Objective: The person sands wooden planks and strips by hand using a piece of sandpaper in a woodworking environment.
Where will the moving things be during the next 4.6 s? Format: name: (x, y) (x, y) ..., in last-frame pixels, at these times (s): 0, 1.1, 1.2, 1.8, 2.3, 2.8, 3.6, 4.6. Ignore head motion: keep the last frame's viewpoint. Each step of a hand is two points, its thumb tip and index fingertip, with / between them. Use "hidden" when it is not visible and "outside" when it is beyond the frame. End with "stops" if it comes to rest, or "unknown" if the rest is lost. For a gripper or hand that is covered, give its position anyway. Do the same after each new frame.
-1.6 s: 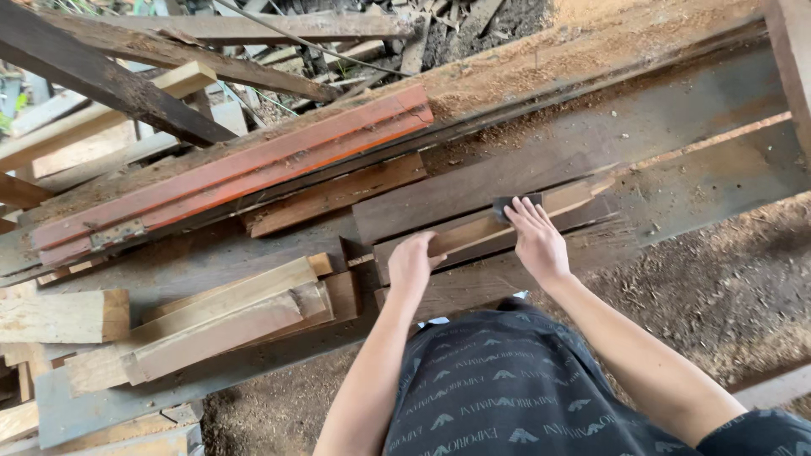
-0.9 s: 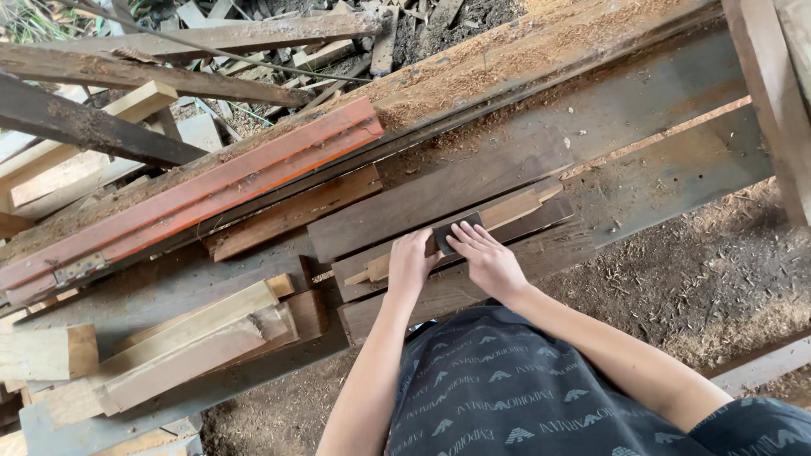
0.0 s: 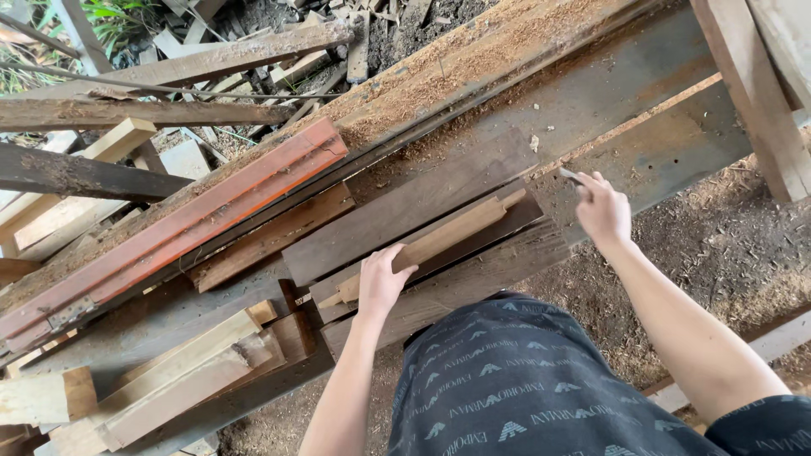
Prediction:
dark piece of sandpaper: (575, 181) (442, 248) (462, 235) (494, 207) (502, 203) (488, 216) (437, 257) (426, 234)
left hand: (418, 268)/(403, 245) (420, 280)/(406, 235) (421, 280)/(405, 235) (420, 280)/(406, 236) (420, 280)/(406, 237) (420, 281)/(406, 236) (421, 284)/(403, 236) (368, 304)/(345, 263)
right hand: (578, 197)/(572, 187) (465, 257)/(440, 242) (477, 248)/(452, 235) (493, 227)/(472, 213) (497, 224)/(478, 212) (489, 233)/(469, 222) (460, 266)/(436, 250) (433, 252)/(413, 236)

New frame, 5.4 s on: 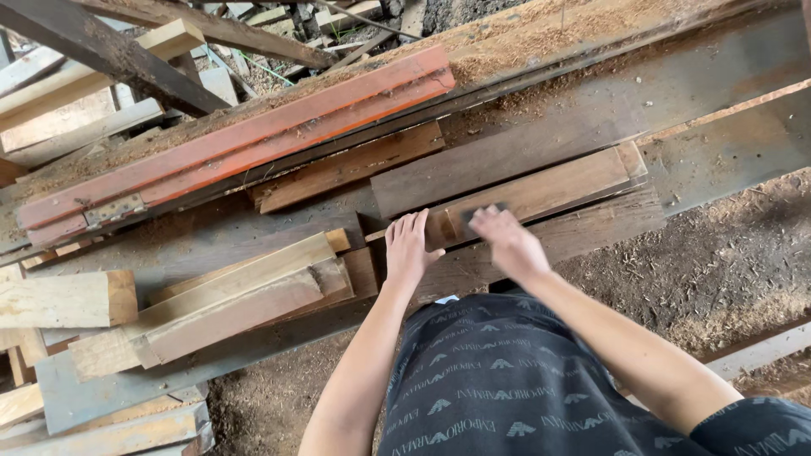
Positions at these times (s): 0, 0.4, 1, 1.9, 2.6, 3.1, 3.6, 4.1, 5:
dark piece of sandpaper: (484, 219) (459, 233) (496, 192) (526, 197) (502, 204) (492, 212) (504, 205) (514, 212) (568, 178)
left hand: (440, 255)/(422, 210) (436, 255)/(423, 213) (444, 251)/(427, 208) (449, 248)/(442, 205) (463, 241)/(449, 198) (470, 239)/(463, 197) (473, 241)/(465, 197) (497, 238)/(483, 186) (531, 225)/(520, 171)
right hand: (492, 235)/(469, 219) (480, 239)/(453, 229) (497, 213)/(477, 199) (524, 218)/(505, 202) (516, 221)/(498, 199) (517, 222)/(493, 202) (523, 220)/(501, 201) (535, 222)/(511, 205) (580, 196)/(563, 177)

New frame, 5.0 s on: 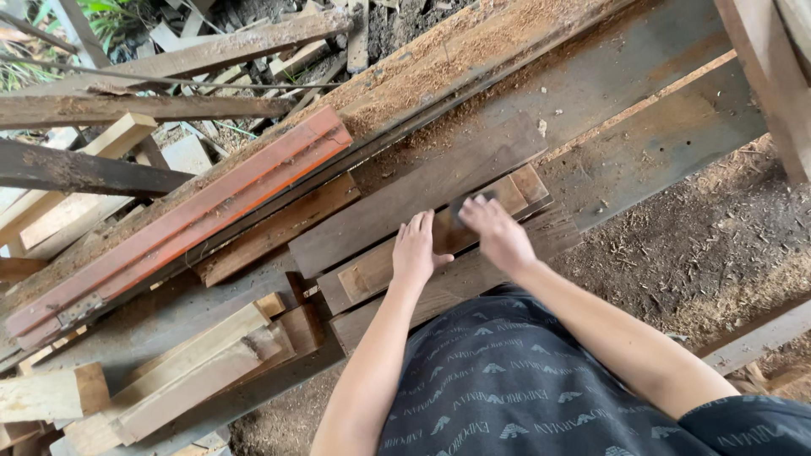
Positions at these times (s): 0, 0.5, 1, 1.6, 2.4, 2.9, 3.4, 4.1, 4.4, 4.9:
dark piece of sandpaper: (473, 209) (481, 214) (474, 219) (475, 221) (458, 226) (443, 234) (435, 237) (420, 252) (408, 249) (386, 269)
left hand: (449, 259)/(426, 210) (448, 257)/(430, 213) (446, 257)/(430, 213) (447, 256)/(430, 213) (444, 253)/(429, 213) (422, 269)/(404, 227) (423, 269)/(405, 228) (393, 282)/(374, 247) (394, 283)/(373, 247) (385, 294)/(356, 256)
right hand: (488, 225)/(468, 209) (501, 221)/(477, 206) (498, 226)/(471, 215) (493, 232)/(467, 221) (480, 237)/(453, 221) (466, 247)/(437, 231) (459, 251)/(433, 230) (435, 269)/(409, 257) (428, 261)/(406, 245) (407, 278)/(382, 265)

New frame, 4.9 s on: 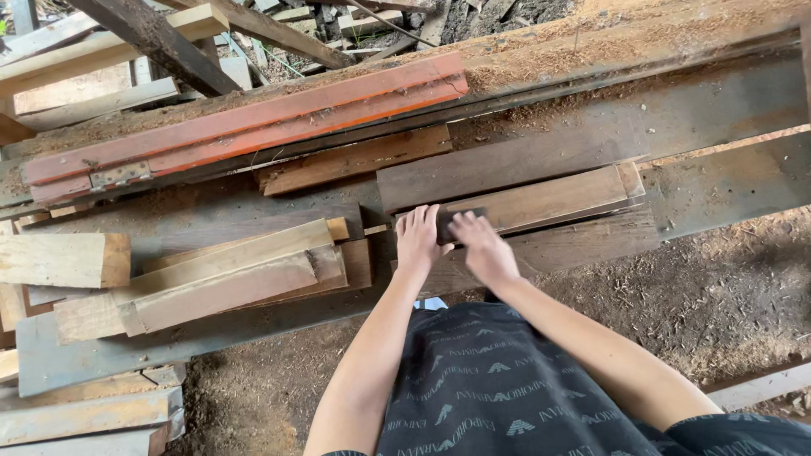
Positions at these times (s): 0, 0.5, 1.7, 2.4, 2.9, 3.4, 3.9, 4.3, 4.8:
light brown wooden plank with tenon ends: (522, 206) (516, 208) (522, 209) (528, 210) (531, 208) (536, 204) (530, 208) (530, 208) (551, 219)
dark piece of sandpaper: (461, 225) (440, 231) (524, 207) (561, 186) (586, 178) (599, 176) (617, 175) (620, 184) (690, 196)
left hand: (448, 250)/(434, 205) (430, 253)/(418, 219) (473, 243)/(467, 201) (505, 243)/(494, 187) (508, 238)/(502, 192) (526, 236)/(519, 184) (528, 230)/(527, 185) (530, 229)/(528, 185) (552, 241)/(535, 203)
right hand: (480, 239)/(458, 220) (461, 243)/(439, 230) (534, 223)/(515, 208) (567, 204)/(550, 186) (588, 198)/(573, 179) (602, 197)/(587, 179) (615, 194)/(600, 177) (630, 197)/(612, 186) (693, 206)/(690, 199)

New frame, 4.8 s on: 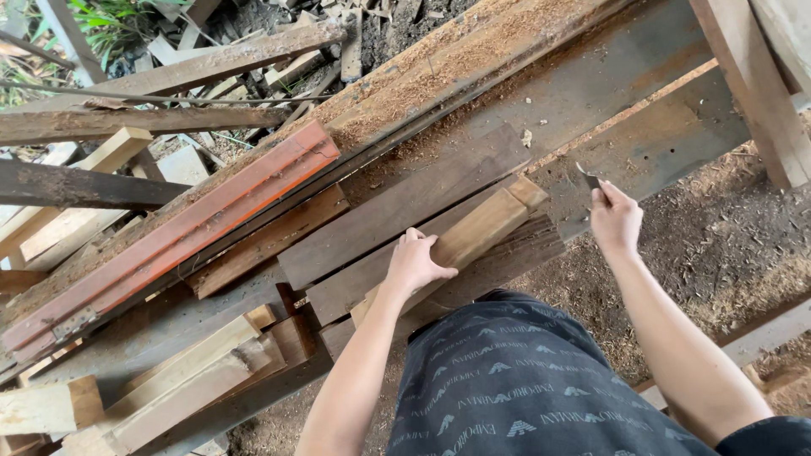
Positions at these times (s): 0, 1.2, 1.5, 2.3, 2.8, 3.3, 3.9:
light brown wooden plank with tenon ends: (451, 251) (433, 240) stops
dark piece of sandpaper: (592, 182) (463, 220) (510, 170) (507, 176) (516, 166) (490, 183) (478, 203)
left hand: (455, 275)/(434, 237) (445, 246)/(436, 221) stops
right hand: (596, 193)/(594, 185) (485, 222)/(460, 216) (511, 188)/(493, 176) (509, 196)/(491, 184) (519, 188)/(498, 175) (504, 201)/(481, 192) (496, 215)/(472, 208)

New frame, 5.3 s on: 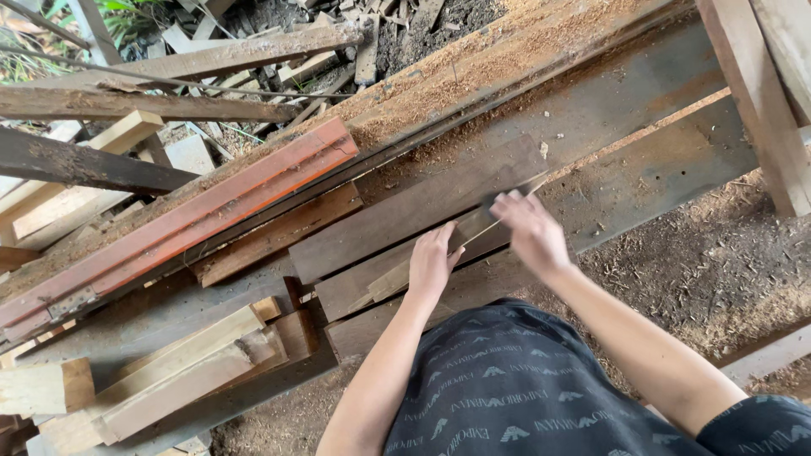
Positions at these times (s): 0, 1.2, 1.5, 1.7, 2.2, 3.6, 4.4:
dark piece of sandpaper: (506, 203) (489, 205) (515, 188) (481, 210) (474, 223) (497, 200) (511, 198)
left hand: (462, 249)/(452, 221) (441, 261)/(428, 241) stops
right hand: (520, 219)/(494, 206) (505, 220)/(486, 206) (519, 211)/(499, 196) (499, 222)/(479, 211) (496, 231)/(472, 222) (506, 221)/(487, 208) (515, 221)/(494, 208)

